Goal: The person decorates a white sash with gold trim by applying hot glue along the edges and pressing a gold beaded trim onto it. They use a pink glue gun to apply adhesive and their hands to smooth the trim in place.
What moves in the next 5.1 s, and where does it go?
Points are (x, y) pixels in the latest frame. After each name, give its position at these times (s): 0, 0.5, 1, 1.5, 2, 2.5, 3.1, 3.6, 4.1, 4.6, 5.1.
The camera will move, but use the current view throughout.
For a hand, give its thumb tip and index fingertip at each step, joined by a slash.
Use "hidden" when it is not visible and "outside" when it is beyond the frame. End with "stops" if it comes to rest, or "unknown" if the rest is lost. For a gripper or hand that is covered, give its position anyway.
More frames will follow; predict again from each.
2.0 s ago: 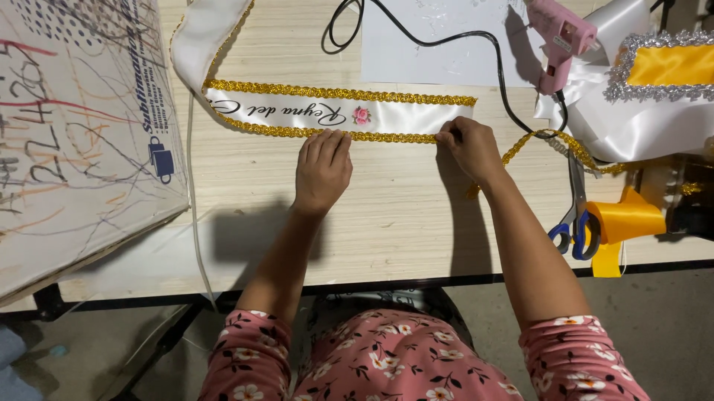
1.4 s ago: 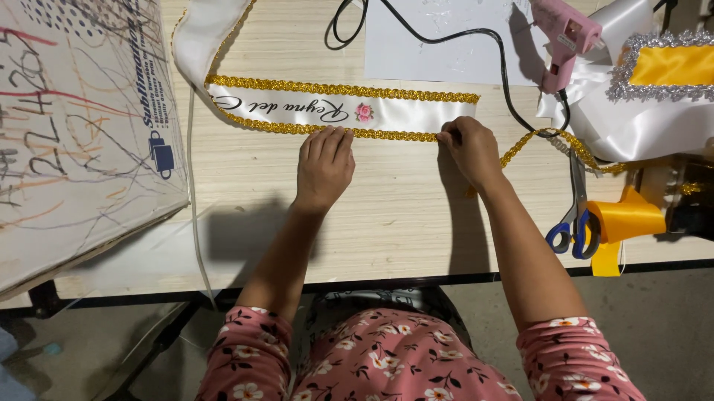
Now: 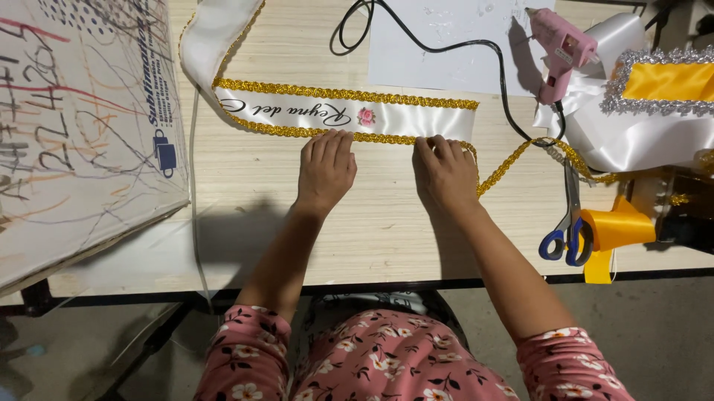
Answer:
right hand: (428, 158)/(420, 138) (428, 152)/(425, 135) (379, 167)/(372, 141) (398, 162)/(393, 138) (425, 162)/(418, 142) (433, 163)/(428, 141) (477, 147)/(484, 142) (588, 157)/(594, 148) (374, 156)/(377, 141) (397, 163)/(390, 141) (422, 163)/(414, 143)

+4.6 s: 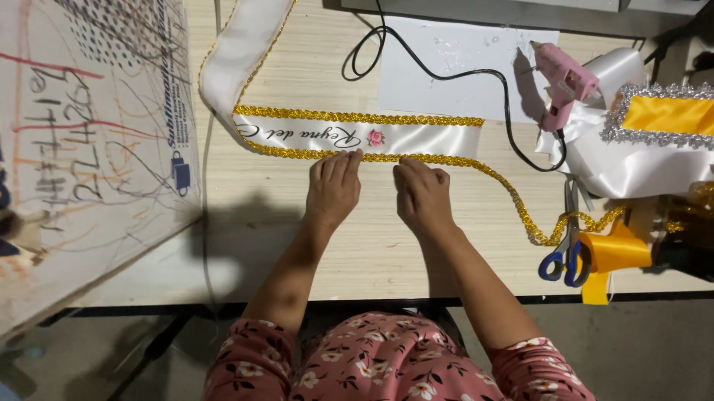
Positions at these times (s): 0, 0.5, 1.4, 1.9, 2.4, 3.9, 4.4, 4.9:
gold beaded trim: (473, 164) (477, 169) (482, 168) (487, 174) (489, 174) (492, 167) (492, 164) (497, 168)
left hand: (354, 170)/(358, 149) (350, 171)/(356, 152) (373, 166)/(371, 158) (421, 188)/(428, 170) (417, 181)/(427, 169) (429, 169)/(428, 164) (418, 174)/(409, 170) (424, 176)/(413, 175)
right hand: (406, 185)/(401, 165) (430, 185)/(424, 167) (506, 174)/(506, 173) (488, 186)/(501, 171) (502, 170)/(496, 175) (508, 163)/(501, 169) (512, 162)/(503, 171) (524, 158)/(515, 173)

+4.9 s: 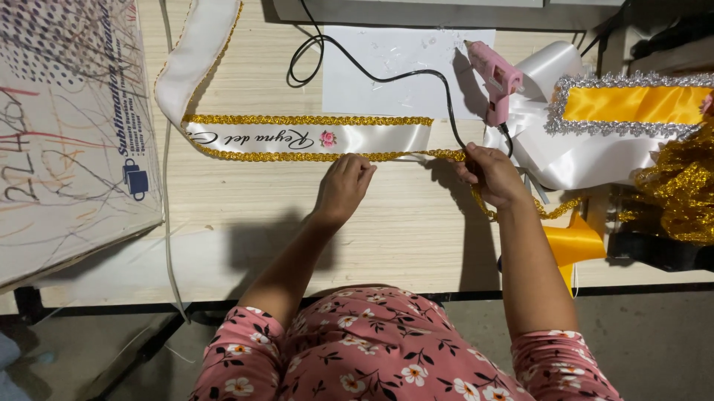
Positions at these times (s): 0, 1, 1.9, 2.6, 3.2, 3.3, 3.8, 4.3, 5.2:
white satin sash with lettering: (273, 139) (283, 126) (286, 125) (281, 128) (281, 128) (281, 128) (281, 128) (281, 126) (298, 115)
gold beaded trim: (444, 155) (443, 167) (447, 161) (449, 155) (450, 151) (449, 150) (430, 170) (440, 161) (464, 119)
left hand: (375, 168)/(364, 168) (429, 156)/(432, 162) (425, 157)/(428, 161) (384, 179)/(385, 182) (384, 180)/(380, 180) (385, 176)/(386, 176) (418, 154)/(428, 161) (420, 151)/(437, 156) (426, 106)/(453, 109)
right hand: (471, 144)/(465, 159) (454, 175)/(445, 166) (461, 166)/(459, 159) (465, 162)/(469, 157) (471, 154)/(470, 155) (469, 154)/(467, 155) (438, 180)/(440, 174) (453, 166)/(457, 164) (481, 107)/(500, 117)

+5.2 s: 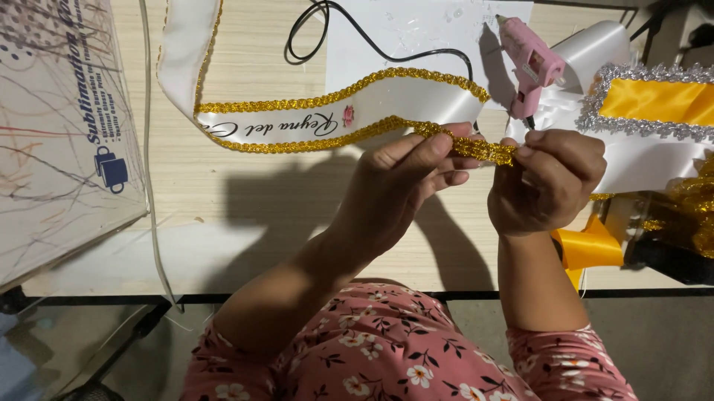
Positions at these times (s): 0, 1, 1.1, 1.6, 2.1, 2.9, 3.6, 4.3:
white satin sash with lettering: (290, 123) (295, 123) (294, 123) (294, 125) (300, 124) (273, 117) (274, 119) (264, 120)
gold beaded trim: (480, 150) (465, 136) (484, 150) (486, 155) (495, 143) (457, 137) (405, 189) (411, 193)
pink hot glue gun: (531, 59) (531, 59) (531, 59) (531, 59) (531, 59) (531, 59) (531, 59) (546, 33)
left hand: (435, 138)/(467, 134) (452, 158)/(464, 134) (460, 161)/(464, 147) (461, 163)/(463, 149) (376, 173)/(377, 164) (256, 155)/(250, 142) (391, 152)/(387, 145) (369, 148)/(375, 136)
right hand: (501, 136)/(523, 154) (513, 148)/(512, 151) (522, 149)/(513, 154) (524, 151)/(508, 157) (523, 142)/(516, 147) (480, 137)/(477, 140) (535, 111)/(555, 115) (533, 64)/(549, 49)

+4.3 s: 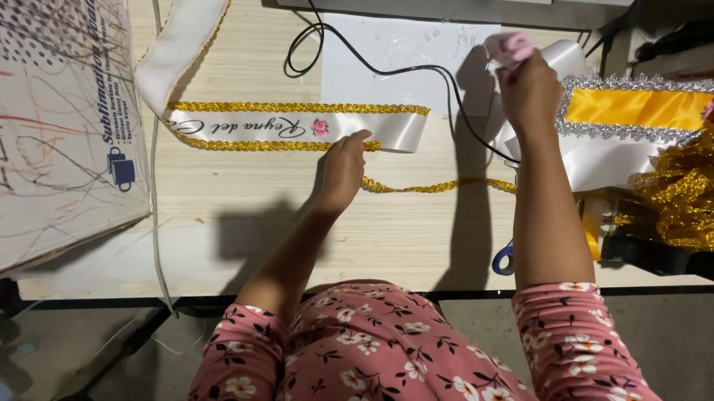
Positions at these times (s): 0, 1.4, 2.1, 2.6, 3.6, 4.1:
pink hot glue gun: (511, 49) (415, 132) (438, 133) (451, 133) (492, 73) (487, 71)
right hand: (502, 76)/(515, 62) (417, 148)/(430, 143) (443, 146)/(453, 141) (456, 149)/(468, 141) (491, 97)/(497, 82) (488, 94)/(491, 72)

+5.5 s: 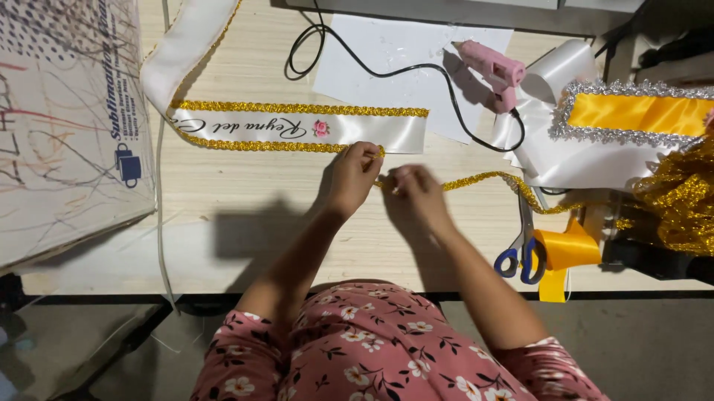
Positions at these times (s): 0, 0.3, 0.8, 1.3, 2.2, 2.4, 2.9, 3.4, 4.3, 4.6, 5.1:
gold beaded trim: (446, 186) (381, 181) (415, 183) (425, 156) (418, 156) (414, 156) (415, 156) (409, 156) (407, 156) (425, 155) (438, 159)
left hand: (382, 157)/(376, 148) (375, 161)/(379, 147) (365, 168)/(376, 150) (364, 168)/(376, 151) (362, 170)/(383, 150) (362, 170)/(383, 150) (366, 163)/(369, 145) (352, 167)/(372, 145) (351, 166)/(362, 143) (347, 151)/(340, 120) (319, 118)/(342, 115)
right hand: (401, 173)/(399, 173) (379, 181)/(378, 177) (418, 167)/(414, 173) (438, 157)/(439, 161) (432, 157)/(443, 145) (434, 161)/(424, 147) (423, 162)/(425, 153) (409, 181)/(410, 159) (424, 176)/(413, 151) (449, 154)/(444, 144) (386, 124)/(386, 130)

